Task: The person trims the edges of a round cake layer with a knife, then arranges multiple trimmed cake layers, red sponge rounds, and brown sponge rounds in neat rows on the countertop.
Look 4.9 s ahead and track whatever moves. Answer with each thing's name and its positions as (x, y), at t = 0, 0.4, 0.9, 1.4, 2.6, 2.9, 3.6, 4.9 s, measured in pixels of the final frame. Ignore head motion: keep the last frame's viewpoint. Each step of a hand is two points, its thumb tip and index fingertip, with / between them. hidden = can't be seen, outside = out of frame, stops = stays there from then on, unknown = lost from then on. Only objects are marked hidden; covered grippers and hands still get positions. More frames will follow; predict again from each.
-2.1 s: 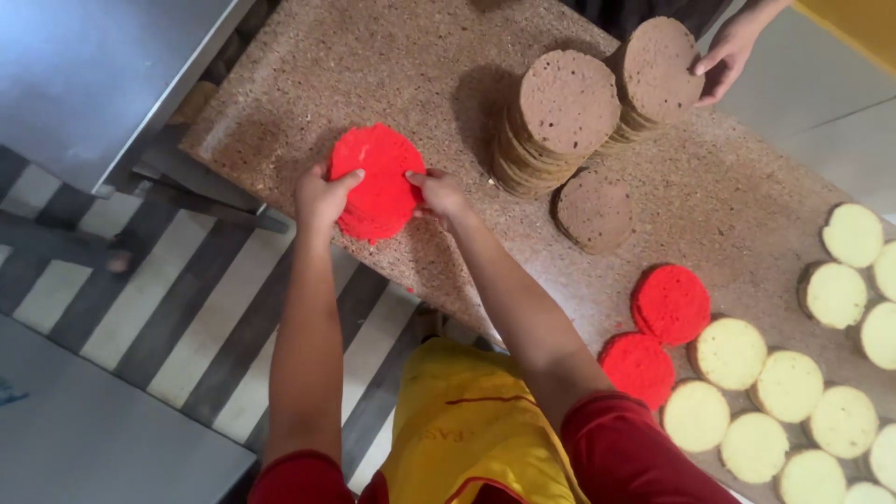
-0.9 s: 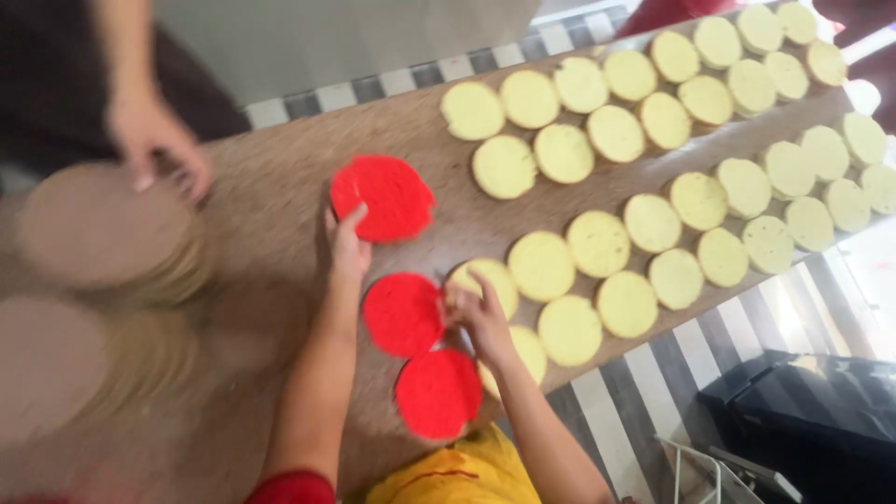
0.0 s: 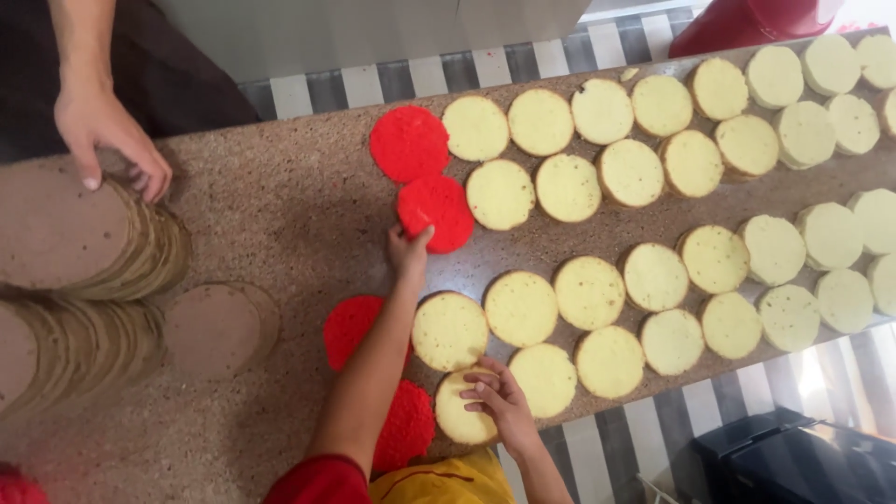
red sponge round: hidden hidden outside (137, 460) (358, 241) (356, 223) (351, 229) (351, 229)
short stack of brown sponge rounds: (218, 330) (218, 330) (218, 330) (218, 330) (218, 330) (218, 330) (196, 355) (93, 386)
tall stack of brown sponge rounds: (81, 231) (81, 231) (81, 231) (81, 231) (81, 231) (81, 231) (57, 214) outside
left hand: (430, 227)/(409, 221) (319, 307)/(305, 292) outside (127, 477)/(109, 453) (354, 250)/(323, 244) (340, 240)/(309, 228) (262, 359)/(258, 332) outside
right hand: (481, 384)/(480, 361) (448, 368)/(443, 351) (235, 451)/(231, 436) (339, 439)/(339, 426) (480, 354)/(474, 344) (454, 354)/(449, 341) (109, 185)/(99, 204) outside

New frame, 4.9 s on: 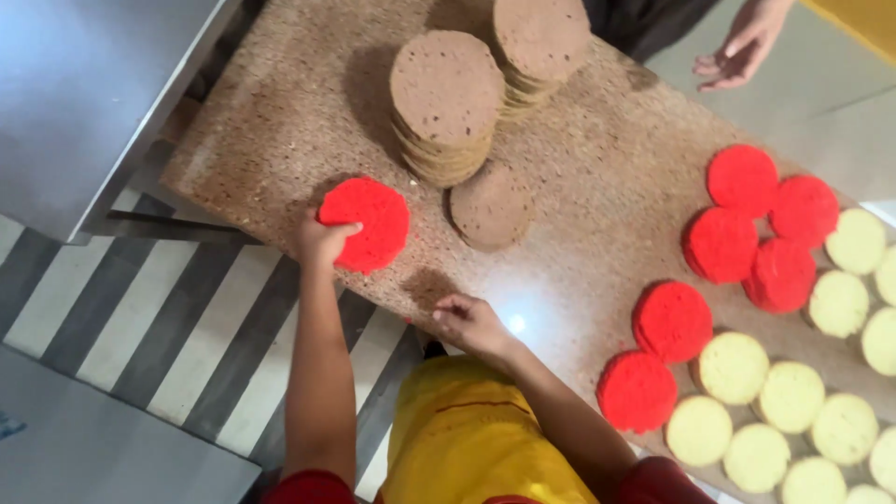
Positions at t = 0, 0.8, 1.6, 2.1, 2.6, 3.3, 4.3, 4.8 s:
red sponge round: (364, 223) (665, 151) (677, 164) stops
red sponge round: hidden (403, 215) (359, 227) (534, 336) (590, 363) (588, 364) (604, 283) (607, 286)
left hand: (362, 223)/(339, 213) (656, 154)/(631, 132) (353, 224)/(321, 199) (518, 330)/(508, 294) (567, 357)/(563, 331) (572, 363)/(574, 331) (577, 272)/(566, 249) (462, 200)/(445, 193)
right hand: (440, 315)/(440, 314) (637, 405)/(638, 401) (558, 369)/(557, 361) (580, 436)/(579, 430) (623, 450)/(620, 441) (632, 448)/(629, 441) (587, 427)/(585, 408) (523, 382)/(520, 352)

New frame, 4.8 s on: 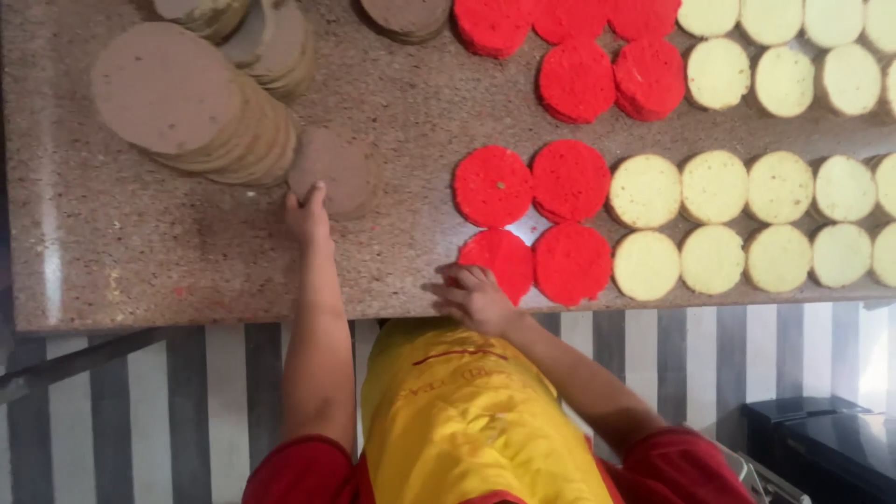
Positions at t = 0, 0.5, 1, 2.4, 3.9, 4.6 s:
short stack of brown sponge rounds: (333, 171) (347, 167) (402, 257) (405, 267) stops
left hand: (313, 182)/(298, 184) (335, 189)/(325, 185) (384, 265)/(362, 251) (250, 193)/(252, 192) (317, 282)/(296, 264) (153, 103)/(161, 99)
right hand: (449, 316)/(430, 291) (378, 182)/(398, 177) (429, 290)/(438, 285) (377, 188)/(382, 155) (309, 155)/(327, 139) (248, 98)/(259, 110)

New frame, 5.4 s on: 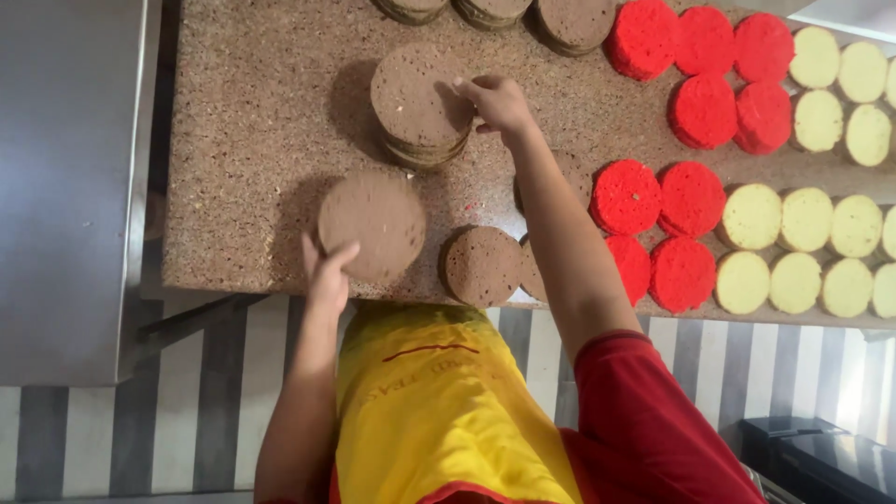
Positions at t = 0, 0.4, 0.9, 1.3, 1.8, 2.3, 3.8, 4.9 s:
brown sponge round: (371, 227) (405, 254) stops
brown sponge round: (421, 95) (416, 97) (395, 163) (302, 253) (316, 249) stops
brown sponge round: hidden hidden hidden (430, 113) (429, 115) (432, 118) (228, 227) (243, 239)
left hand: (361, 243)/(328, 213) (391, 265)/(357, 244) (351, 158)/(347, 146) (288, 256)/(255, 233) (309, 244)/(272, 224) (393, 123)/(381, 122) (219, 247)/(185, 246) (179, 227)/(178, 225)
right hand: (457, 81)/(464, 92) (436, 90)/(452, 86) (417, 166)/(425, 133) (456, 115)/(478, 98) (437, 106)/(463, 97) (450, 101)/(464, 98) (455, 110)/(466, 105) (503, 154)/(517, 138)

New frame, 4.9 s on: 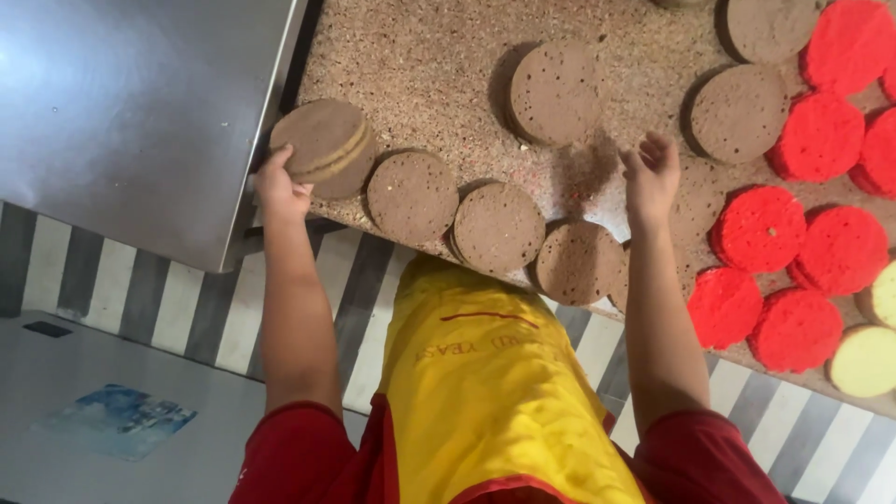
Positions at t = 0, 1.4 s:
brown sponge round: (321, 140) (240, 224)
left hand: (288, 146)/(287, 143) (221, 249)/(189, 229)
right hand: (625, 148)/(646, 132) (328, 148)/(338, 99)

